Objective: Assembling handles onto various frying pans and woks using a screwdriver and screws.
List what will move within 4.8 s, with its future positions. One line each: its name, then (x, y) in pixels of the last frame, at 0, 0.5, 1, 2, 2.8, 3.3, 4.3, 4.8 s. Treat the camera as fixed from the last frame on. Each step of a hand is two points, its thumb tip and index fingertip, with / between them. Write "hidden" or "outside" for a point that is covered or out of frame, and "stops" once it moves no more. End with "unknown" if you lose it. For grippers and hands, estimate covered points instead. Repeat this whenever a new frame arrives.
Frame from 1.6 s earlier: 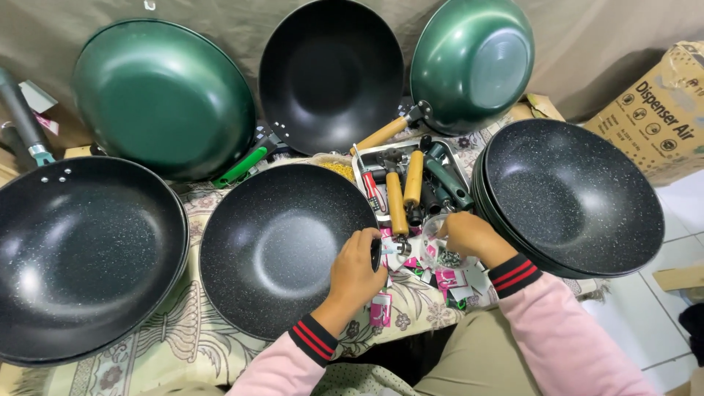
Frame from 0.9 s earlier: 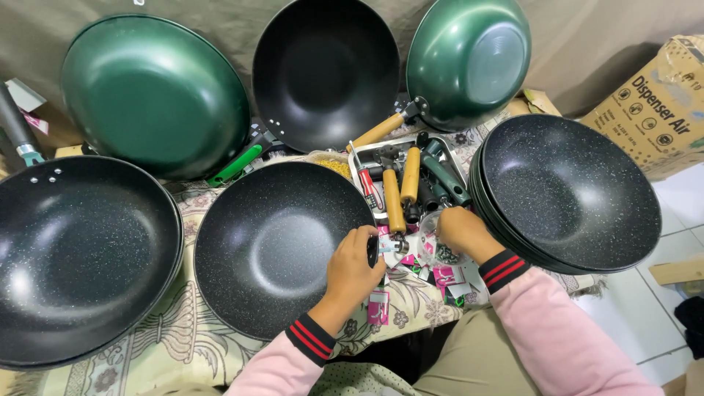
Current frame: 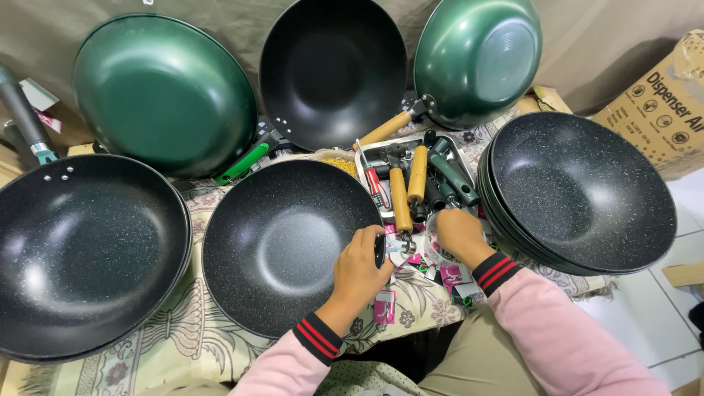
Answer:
speckled black wok with green exterior: (292, 247) (292, 247) (291, 246) (273, 225) (264, 227) stops
metal handle bracket: (400, 247) (401, 247) (399, 245) (309, 229) (305, 233) (301, 229) stops
left hand: (383, 260)/(381, 234) (383, 260)/(381, 233) (382, 260)/(385, 228) (302, 252)/(279, 207) (298, 256)/(283, 208) (293, 254)/(277, 206) stops
right hand: (448, 230)/(449, 232) (449, 228)/(450, 231) (447, 230)/(448, 232) (325, 222)/(326, 214) (310, 222)/(302, 214) (313, 221)/(303, 207) (322, 212)/(305, 215) (322, 209)/(306, 215)

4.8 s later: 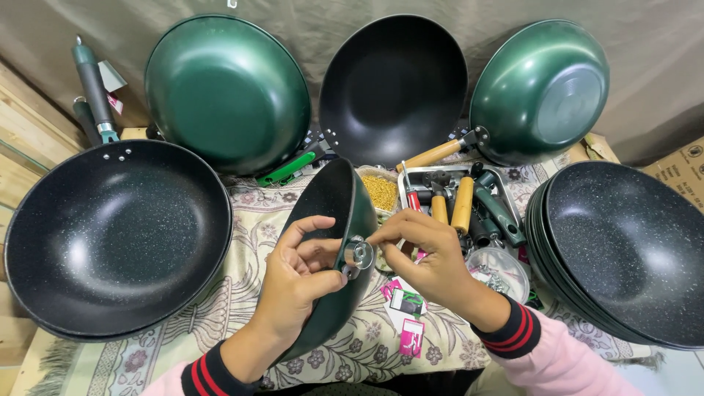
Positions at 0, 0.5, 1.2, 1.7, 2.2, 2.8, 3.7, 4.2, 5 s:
speckled black wok with green exterior: (322, 245) (318, 250) (314, 251) (314, 252) (313, 253) (312, 256) stops
metal handle bracket: (357, 255) (363, 262) (363, 261) (365, 261) (367, 263) (368, 265) (371, 267) (372, 268) (368, 262)
left hand: (345, 279)/(333, 227) (350, 285)/(339, 231) (348, 284)/(347, 237) (350, 285)/(349, 240) (351, 285)/(348, 242) (351, 286)/(350, 246) (353, 288)/(350, 244) (352, 291)/(348, 241) (352, 286)/(346, 236)
right hand: (386, 240)/(370, 244) (374, 247)/(367, 241) (376, 245)/(366, 232) (376, 250)/(368, 243) (382, 245)/(364, 243) (380, 252)/(371, 247) (381, 251)/(371, 248) (380, 262)/(374, 253) (376, 276)/(380, 234)

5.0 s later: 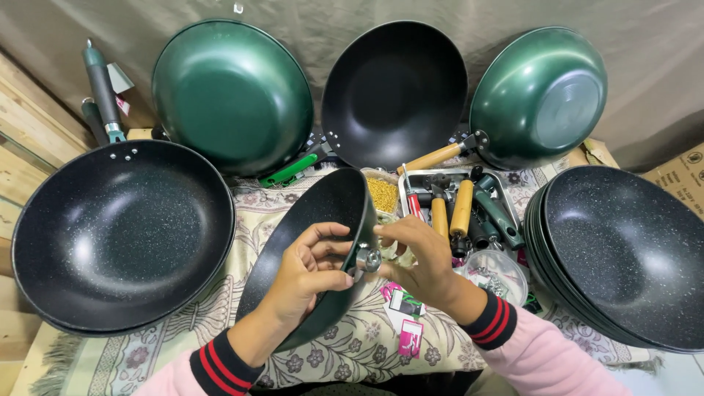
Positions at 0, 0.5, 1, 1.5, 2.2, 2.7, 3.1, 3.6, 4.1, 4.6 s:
speckled black wok with green exterior: (310, 255) (310, 255) (310, 255) (310, 253) (325, 253) (323, 257) stops
metal handle bracket: (367, 260) (367, 262) (372, 257) (373, 254) (422, 246) (424, 248) (421, 244) (421, 247) stops
left hand: (351, 283)/(346, 234) (352, 284)/(349, 233) (354, 281)/(349, 233) (358, 279)/(352, 232) (422, 261)/(401, 239) (417, 262)/(404, 242) (406, 258)/(404, 242) (455, 274)/(464, 269) (478, 287)/(477, 288) (481, 292)/(473, 293)
right hand: (375, 272)/(379, 231) (368, 274)/(360, 250) (364, 274)/(360, 246) (369, 271)/(364, 241) (430, 255)/(419, 243) (430, 248)/(421, 239) (424, 247)/(414, 229) (462, 263)/(456, 244) (485, 276)/(486, 276) (489, 273)/(489, 276)

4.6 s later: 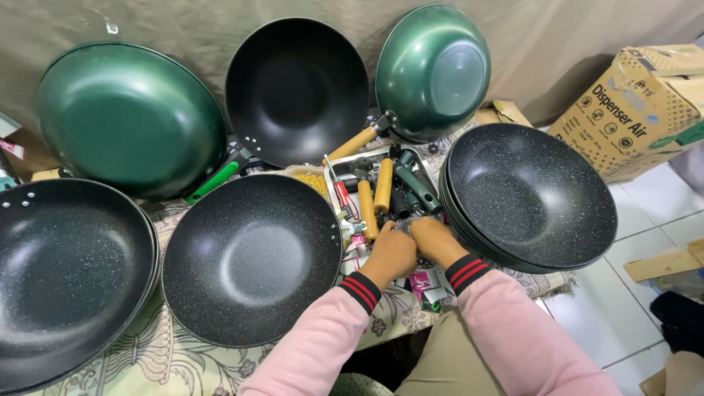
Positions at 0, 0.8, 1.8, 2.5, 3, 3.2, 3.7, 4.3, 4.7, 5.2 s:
small silver screw: hidden hidden hidden hidden (325, 214) (325, 219) (325, 236) (334, 241) stops
left hand: (414, 256)/(407, 259) (413, 259)/(410, 248) (409, 268)/(405, 259) (309, 226)/(314, 212) (317, 216)/(321, 207) (319, 222)/(321, 215) (320, 238)/(322, 239) (333, 242)/(333, 243) stops
right hand: (419, 237)/(420, 240) (413, 235)/(415, 240) (417, 233)/(420, 236) (318, 226)/(321, 218) (327, 216)/(333, 204) (328, 222)/(335, 209) (338, 216)/(337, 206) (355, 233)/(340, 218) (355, 233)/(341, 220) (350, 235)/(340, 223)

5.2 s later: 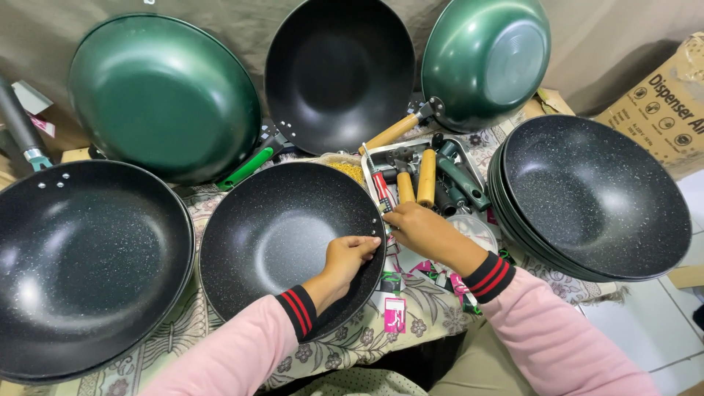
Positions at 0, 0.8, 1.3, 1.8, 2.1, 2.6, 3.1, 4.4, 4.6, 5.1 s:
left hand: (380, 240)/(377, 243) (374, 240)/(373, 238) (443, 268)/(445, 266) (451, 255)/(446, 254) (454, 257)/(445, 252) (457, 255)/(446, 252) (476, 256)/(462, 251) (371, 277)/(369, 276) (371, 275)/(367, 279) (371, 273)/(370, 258)
right hand: (395, 232)/(385, 219) (400, 232)/(388, 216) (456, 241)/(448, 233) (459, 232)/(460, 233) (459, 231)/(463, 230) (458, 225)/(458, 228) (464, 234)/(467, 234) (374, 274)/(374, 282) (372, 277)/(370, 282) (378, 267)/(378, 269)

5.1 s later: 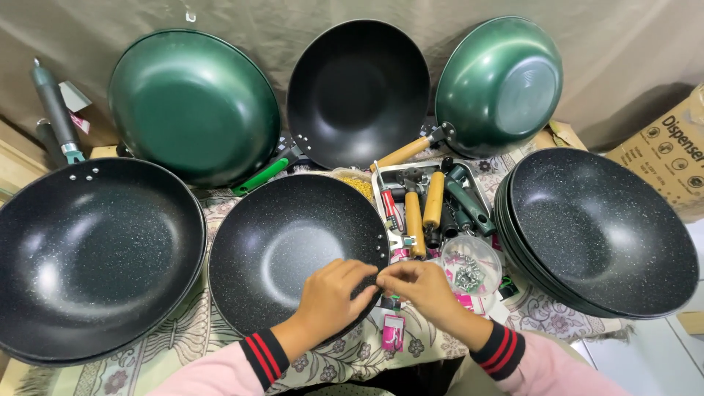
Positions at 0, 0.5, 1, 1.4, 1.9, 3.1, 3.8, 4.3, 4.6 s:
speckled black wok with green exterior: (299, 261) (298, 261) (298, 261) (297, 259) (297, 257) (286, 266) stops
metal handle bracket: (401, 242) (401, 242) (401, 242) (398, 225) (360, 215) (358, 227) stops
left hand: (372, 287)/(372, 272) (398, 298)/(376, 252) (381, 299)/(378, 254) (375, 284)/(375, 243) (330, 298)/(353, 240) (322, 322)/(350, 266) (326, 322)/(354, 274) (323, 322)/(352, 266) (323, 322)/(352, 266)
right hand: (379, 281)/(379, 283) (394, 263)/(393, 270) (389, 257)/(385, 257) (396, 252)/(392, 251) (379, 257)/(376, 248) (350, 266)/(346, 252) (347, 267)/(367, 271) (357, 260)/(354, 253) (355, 262)/(355, 255)

